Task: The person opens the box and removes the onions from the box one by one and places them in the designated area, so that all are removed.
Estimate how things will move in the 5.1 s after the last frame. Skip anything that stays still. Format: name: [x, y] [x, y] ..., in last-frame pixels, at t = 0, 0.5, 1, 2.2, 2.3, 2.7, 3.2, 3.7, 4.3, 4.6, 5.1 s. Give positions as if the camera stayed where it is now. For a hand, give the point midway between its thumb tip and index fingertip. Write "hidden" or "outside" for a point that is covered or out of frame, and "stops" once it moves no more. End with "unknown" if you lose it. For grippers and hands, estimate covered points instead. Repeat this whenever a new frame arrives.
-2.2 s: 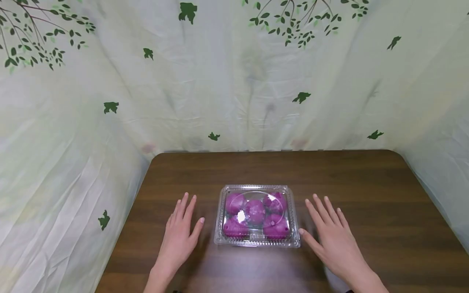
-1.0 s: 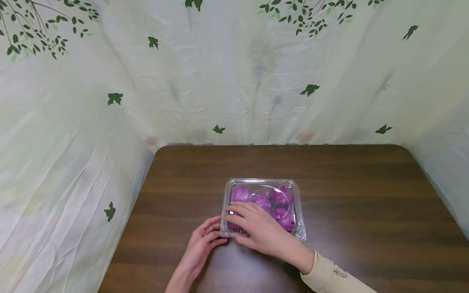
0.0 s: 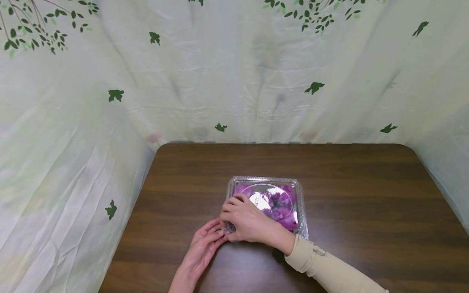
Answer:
left hand: [217, 225] [218, 226] [217, 225] [219, 222] [219, 222] [218, 224] [219, 223] [219, 223] [227, 212] stops
right hand: [218, 231] [217, 233] [217, 231] [227, 222] [231, 222] [251, 220] [275, 218] [280, 217] [283, 218] [285, 218] [289, 216]

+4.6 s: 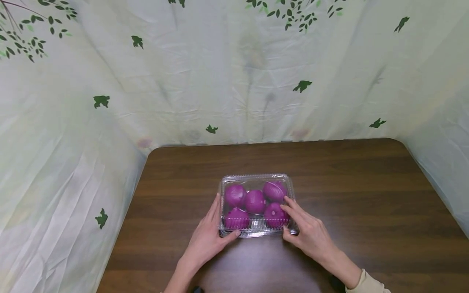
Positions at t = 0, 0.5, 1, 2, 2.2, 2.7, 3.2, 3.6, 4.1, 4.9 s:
right hand: [277, 218] [280, 216] [286, 201] [280, 158] [279, 158] [277, 168] [279, 171] [279, 177] [270, 192] [261, 192]

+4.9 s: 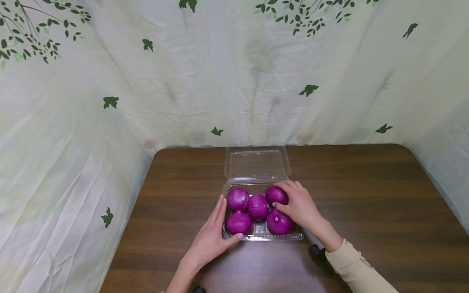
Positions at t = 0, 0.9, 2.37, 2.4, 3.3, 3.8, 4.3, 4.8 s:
purple onion: [277, 196] [277, 194] [296, 192] [296, 192] [313, 194] [317, 194] stops
right hand: [266, 195] [267, 193] [287, 193] [288, 193] [304, 193] [307, 196] [303, 199] [308, 195]

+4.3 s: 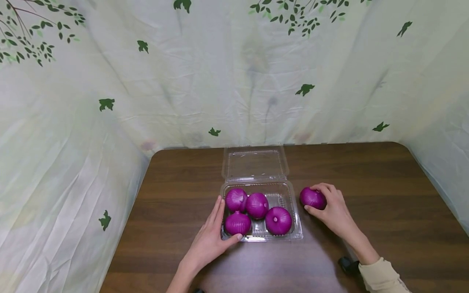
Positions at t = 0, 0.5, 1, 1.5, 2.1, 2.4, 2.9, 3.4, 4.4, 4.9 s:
right hand: [301, 199] [306, 195] [308, 192] [297, 197] [273, 215] [271, 219] [269, 221] [268, 221] [267, 218] [265, 218]

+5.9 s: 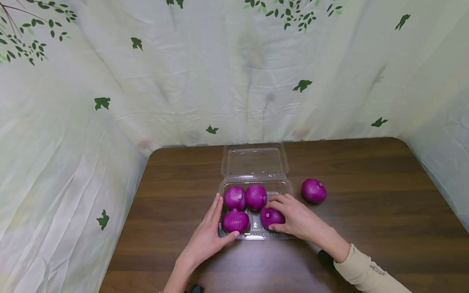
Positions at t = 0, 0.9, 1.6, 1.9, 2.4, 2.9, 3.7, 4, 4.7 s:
purple onion: [273, 217] [271, 219] [270, 219] [269, 218] [272, 210] [282, 203] [311, 189] [327, 183] [344, 185]
right hand: [261, 218] [258, 220] [258, 221] [258, 218] [265, 209] [276, 201] [307, 188] [322, 181] [339, 182]

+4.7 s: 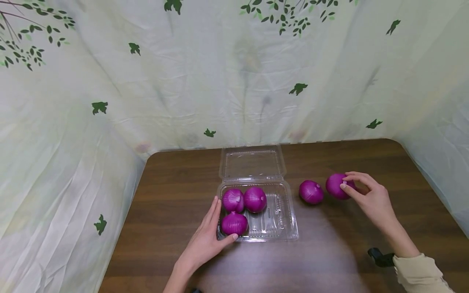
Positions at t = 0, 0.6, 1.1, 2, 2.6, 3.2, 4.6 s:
right hand: [335, 183] [333, 187] [334, 185] [302, 192] [276, 201] [257, 204] [244, 202]

